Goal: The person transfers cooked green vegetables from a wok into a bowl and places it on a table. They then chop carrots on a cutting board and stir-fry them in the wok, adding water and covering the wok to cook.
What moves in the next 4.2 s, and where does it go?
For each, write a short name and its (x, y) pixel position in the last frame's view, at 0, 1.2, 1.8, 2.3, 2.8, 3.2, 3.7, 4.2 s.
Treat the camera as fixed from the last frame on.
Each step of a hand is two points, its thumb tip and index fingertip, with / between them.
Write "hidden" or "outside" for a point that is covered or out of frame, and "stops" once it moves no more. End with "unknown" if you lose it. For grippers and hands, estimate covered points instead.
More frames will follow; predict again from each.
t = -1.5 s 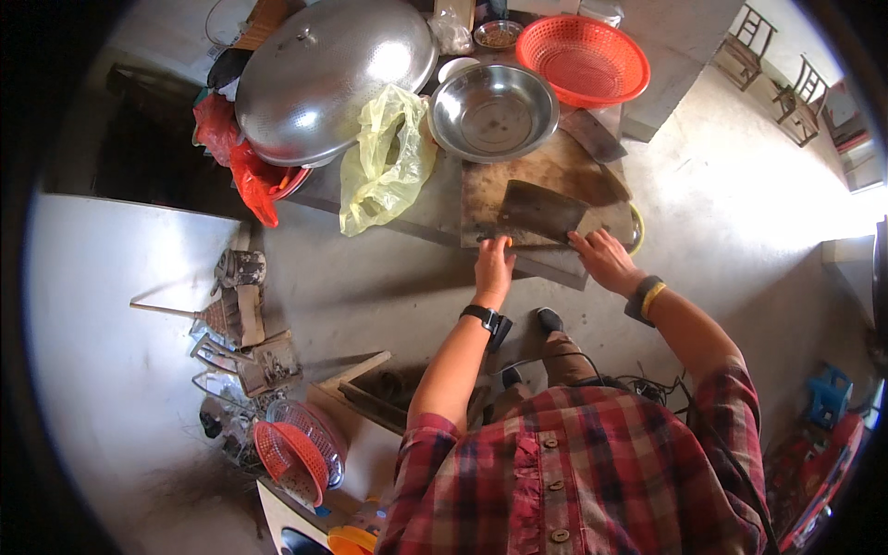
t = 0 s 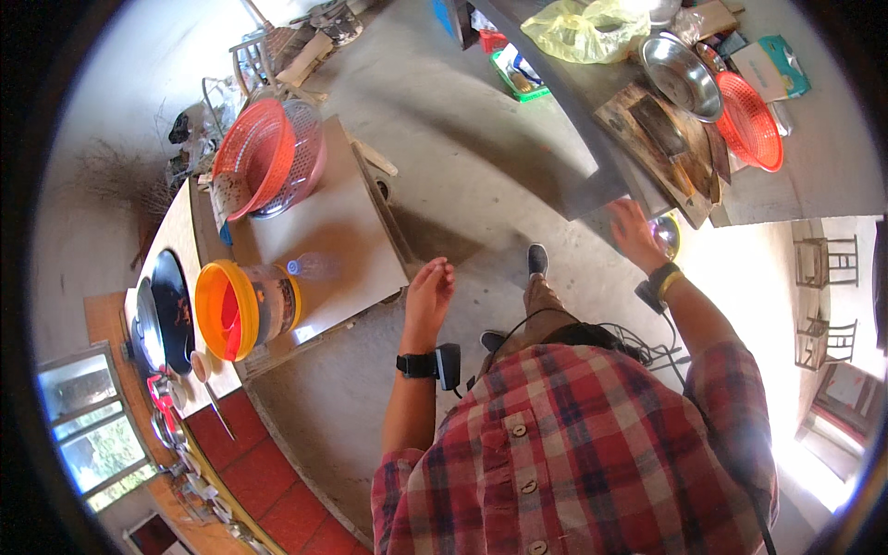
small carrot slice: hidden hidden (546, 134) (561, 157) hidden hidden hidden (422, 401)
left hand: (438, 265)/(445, 259) (487, 94)/(492, 99) (481, 134)/(486, 135) (477, 146)/(481, 147) (480, 151)/(484, 153) (490, 134)/(496, 136) (449, 191)/(454, 188) (415, 427)/(415, 413)
right hand: (616, 222)/(612, 204) (550, 119)/(548, 123) (552, 143)/(553, 146) (559, 156)/(561, 158) (498, 165)/(501, 166) (483, 140)/(487, 142) (436, 172)/(436, 172) (421, 414)/(426, 405)

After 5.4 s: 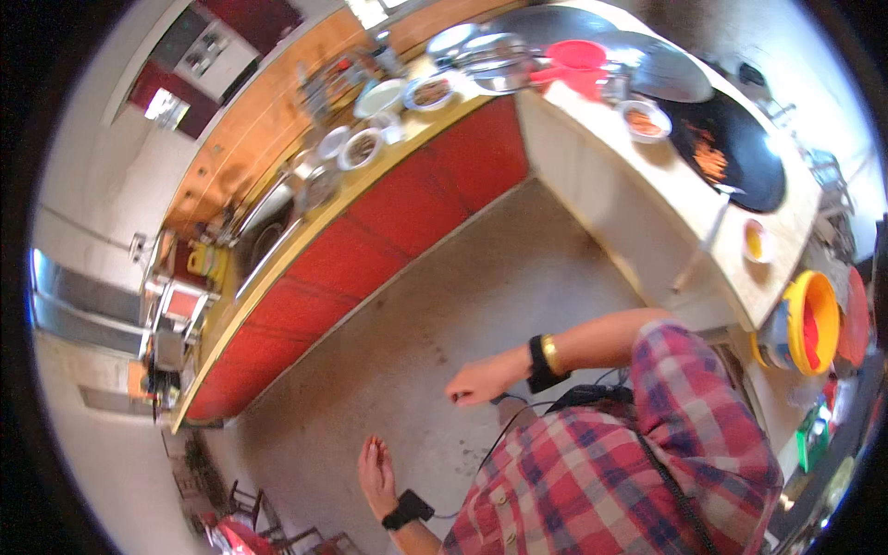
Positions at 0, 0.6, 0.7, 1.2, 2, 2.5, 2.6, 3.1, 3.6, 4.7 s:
small carrot slice: hidden (271, 305) (264, 293) hidden hidden (312, 181) (344, 165) (564, 89) hidden hidden
metal spatula with wooden handle: (709, 236) (709, 236) (709, 236) (709, 236) (709, 236) (709, 236) (709, 236) (709, 236) (709, 236) (749, 135)
left hand: (374, 449)/(374, 442) (267, 308)/(270, 304) (260, 296)/(263, 293) (265, 261)/(265, 258) (273, 240)/(272, 239) (304, 179)/(309, 176) (334, 162)/(339, 160) (550, 74)/(556, 79) (703, 48)/(711, 49) (616, 70)/(622, 76)
right hand: (462, 406)/(459, 402) (323, 268)/(329, 268) (311, 249)/(316, 251) (302, 228)/(306, 228) (291, 234)/(297, 236) (369, 228)/(376, 225) (400, 231)/(408, 227) (552, 263)/(563, 263) (686, 220)/(693, 219) (753, 98)/(752, 105)

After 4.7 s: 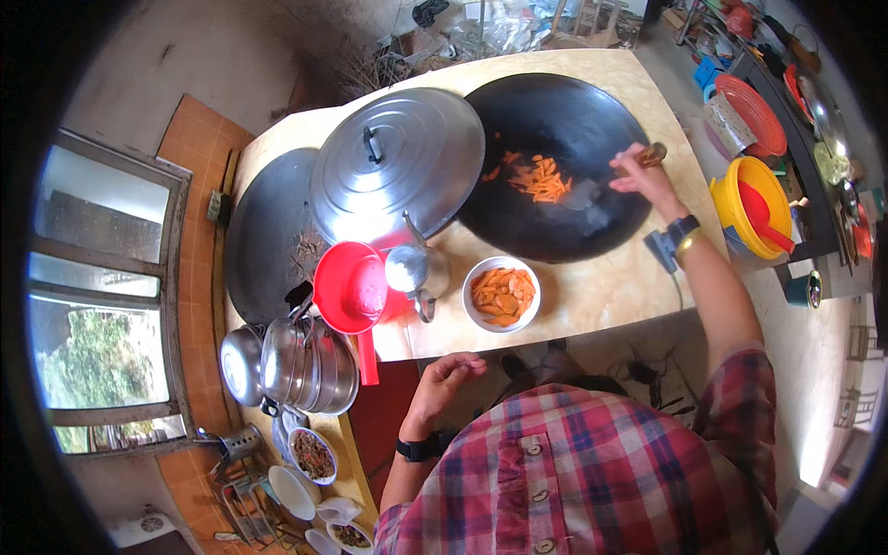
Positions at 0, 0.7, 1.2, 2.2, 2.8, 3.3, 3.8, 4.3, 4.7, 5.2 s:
metal spatula with wooden handle: (616, 178) (604, 180) (577, 166) (579, 166) (589, 165) (602, 160) (614, 153) (566, 135) (559, 175) (569, 167)
left hand: (468, 366)/(479, 359) (474, 355)/(484, 350) (472, 351)/(482, 346) (476, 339)/(485, 334) (479, 337)/(488, 333) (473, 345)/(481, 340) (479, 339)/(487, 335) (473, 349)/(481, 345) stops
right hand: (617, 152)/(617, 160) (619, 134)/(617, 145) (594, 130)/(588, 139) (591, 140)/(586, 145) (591, 139)/(590, 144) (609, 121)/(610, 130) (609, 124)/(614, 131) (581, 138)/(576, 128) (575, 190)/(562, 179) (587, 188)/(575, 179)

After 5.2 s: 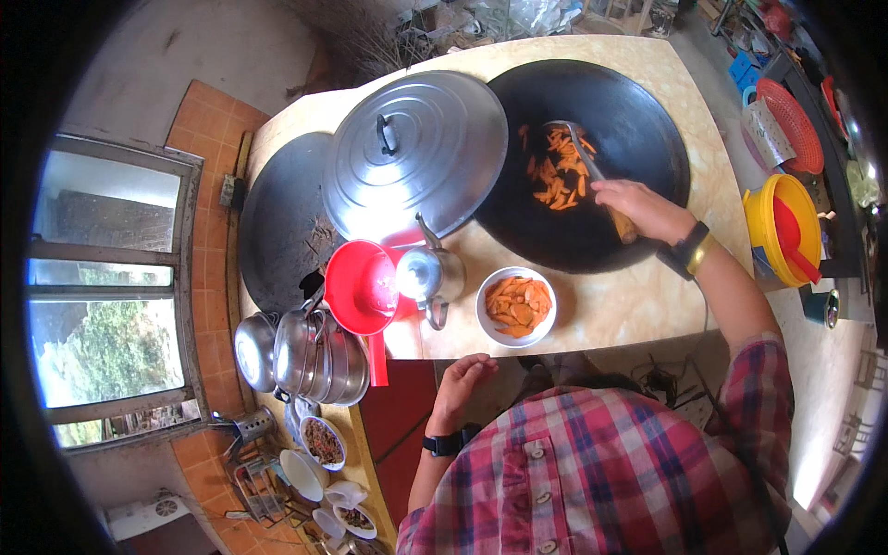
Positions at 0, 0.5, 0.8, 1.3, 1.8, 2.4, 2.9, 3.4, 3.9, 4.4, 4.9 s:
metal spatula with wooden handle: (595, 175) (566, 171) (594, 226) (589, 223) (585, 234) (615, 237) (634, 266) (611, 247) stops
clear plastic salt container: (344, 493) (344, 493) (344, 493) (344, 493) (344, 493) (344, 493) (344, 493) (344, 493) (331, 543) (340, 551) (519, 486)
small white plastic spoon: hidden hidden hidden hidden hidden hidden hidden hidden hidden (370, 480) (547, 399)
left hand: (480, 365)/(489, 360) (486, 361)/(494, 356) (481, 361)/(488, 355) (478, 362)/(487, 357) (480, 365)/(488, 359) (452, 375)/(460, 370) (444, 418)/(452, 412) (388, 483)/(392, 476) (366, 513)/(367, 508) (383, 512)/(388, 511) (501, 431)/(497, 420)
right hand: (613, 207)/(601, 197) (585, 207)/(577, 204) (622, 268)/(610, 265) (613, 273)/(603, 267) (612, 282)/(602, 277) (620, 293)/(610, 287) (621, 326)/(592, 321) (520, 450)/(493, 448) (426, 515)/(409, 511) (419, 504)/(392, 490) (574, 404)/(571, 394)

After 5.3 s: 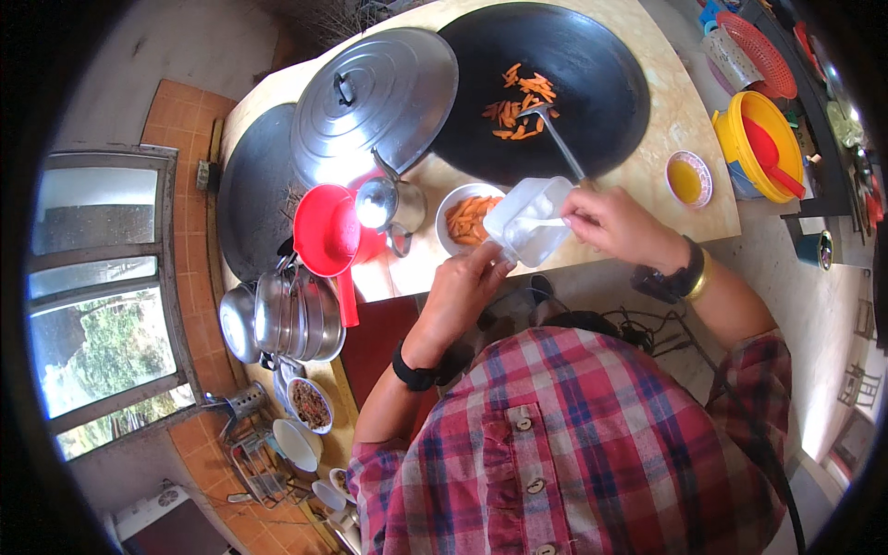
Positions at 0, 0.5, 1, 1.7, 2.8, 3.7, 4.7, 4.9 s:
metal spatula with wooden handle: (566, 154) (566, 154) (566, 154) (566, 154) hidden hidden (598, 96) (591, 98)
clear plastic salt container: (531, 222) (505, 192) (483, 211) (480, 209) (395, 400) (354, 473) (335, 461) (335, 461)
small white plastic spoon: (544, 223) (546, 173) (541, 57) (537, 40) hidden hidden hidden hidden
left hand: (508, 268)/(498, 262) (488, 237)/(483, 240) (468, 255)/(466, 259) (464, 252)/(463, 257) (400, 443)/(408, 434) (369, 484)/(371, 478) (383, 339)/(383, 329) (395, 318)/(398, 309)
right hand: (571, 221)/(576, 218) (577, 162)/(577, 169) (571, 55)/(570, 61) (571, 44)/(569, 51) (424, 377)/(406, 354) (478, 422)/(463, 404) (594, 91)/(599, 90) (599, 61)/(599, 69)

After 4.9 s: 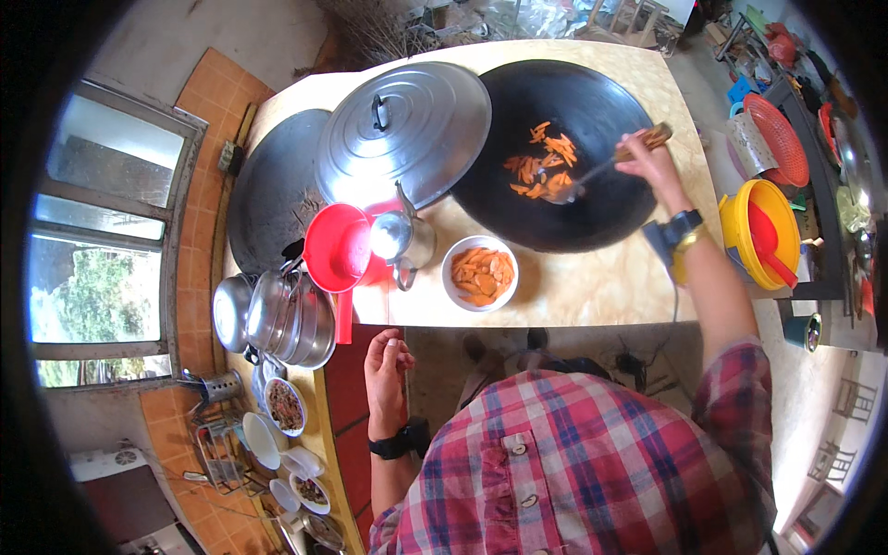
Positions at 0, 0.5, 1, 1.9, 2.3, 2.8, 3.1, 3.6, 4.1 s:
metal spatula with wooden handle: (610, 164) (572, 162) (597, 138) (570, 116) (595, 161) (606, 138) (552, 120) (572, 127) (611, 153)
left hand: (394, 340)/(397, 332) (395, 320)/(400, 313) (381, 321)/(387, 316) (389, 307)/(395, 303) (386, 309)/(392, 304) (389, 314)/(395, 310) (387, 315)/(394, 313) (392, 309)/(398, 305) (400, 297)/(407, 293)
right hand: (626, 136)/(624, 143) (601, 142)/(597, 146) (604, 130)/(602, 128) (588, 118)/(583, 120) (616, 116)/(613, 127) (611, 118)/(612, 121) (564, 141)/(555, 127) (584, 129)/(581, 124) (629, 135)/(627, 140)

